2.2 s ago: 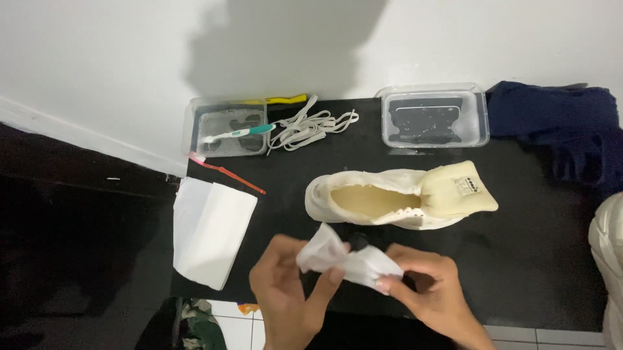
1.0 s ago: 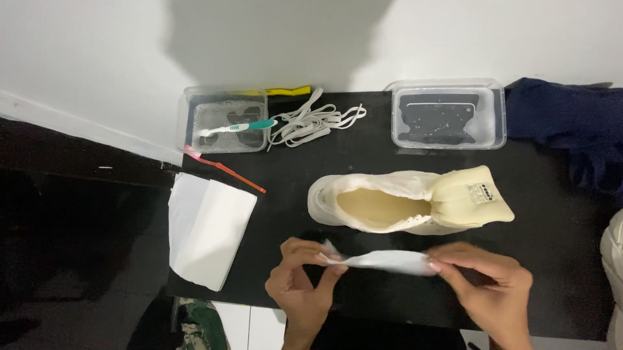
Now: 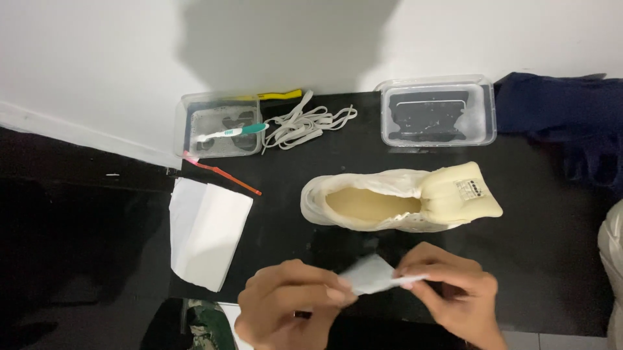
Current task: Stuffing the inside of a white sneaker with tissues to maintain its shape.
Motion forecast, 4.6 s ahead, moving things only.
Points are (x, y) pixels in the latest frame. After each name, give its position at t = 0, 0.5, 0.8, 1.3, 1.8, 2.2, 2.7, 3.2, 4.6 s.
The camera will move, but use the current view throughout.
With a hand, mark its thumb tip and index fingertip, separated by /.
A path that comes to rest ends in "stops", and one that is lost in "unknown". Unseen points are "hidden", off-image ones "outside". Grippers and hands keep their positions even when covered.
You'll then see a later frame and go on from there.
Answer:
white tissue sheet: (375, 275) (392, 244) (376, 258) (383, 261) (369, 225) (382, 250) (364, 285) (361, 285) (411, 265)
left hand: (349, 279)/(343, 298) (345, 247)/(337, 246) (341, 251)/(333, 250) (345, 255)/(339, 255) (329, 219)/(325, 218) (343, 253)/(345, 254) (388, 321)/(419, 267) (365, 305)/(373, 238) (393, 294)/(397, 247)
right hand: (401, 284)/(399, 276) (415, 260)/(420, 241) (405, 271)/(394, 257) (400, 279)/(394, 268) (416, 236)/(410, 230) (410, 263)/(408, 247) (373, 299)/(381, 265) (380, 289)/(390, 284) (429, 263)/(448, 270)

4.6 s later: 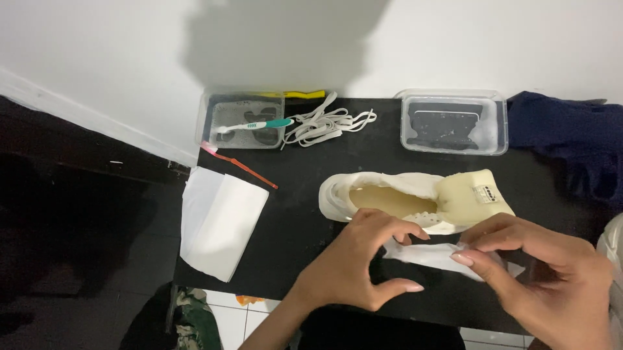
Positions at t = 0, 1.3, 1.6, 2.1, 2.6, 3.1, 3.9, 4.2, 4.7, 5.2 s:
white tissue sheet: (436, 257) (435, 253) (430, 260) (409, 257) (404, 219) (407, 247) (400, 248) (398, 219) (398, 218) (384, 211)
left hand: (418, 284)/(423, 240) (381, 249)/(390, 252) (388, 252)/(388, 257) (370, 263)/(374, 254) (365, 215)/(365, 216) (361, 242)/(362, 241) (350, 243)/(352, 242) (350, 209)/(353, 208) (353, 211)/(355, 208) (352, 193)/(350, 186)
right hand: (456, 255)/(472, 262) (450, 268)/(455, 231) (466, 269)/(467, 245) (452, 268)/(436, 259) (457, 219)/(442, 214) (458, 255)/(446, 250) (447, 255)/(441, 253) (439, 214)/(436, 210) (437, 206)/(444, 198) (412, 225)/(421, 207)

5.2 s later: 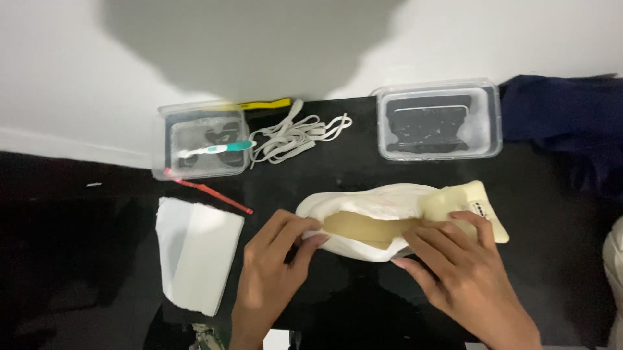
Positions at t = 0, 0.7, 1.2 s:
white tissue sheet: (360, 251) (342, 245) (325, 241)
left hand: (322, 234)/(319, 227) (330, 224)/(323, 224) (297, 242)/(306, 230)
right hand: (393, 261)/(403, 240) (345, 243)/(347, 229) (326, 237)/(326, 232)

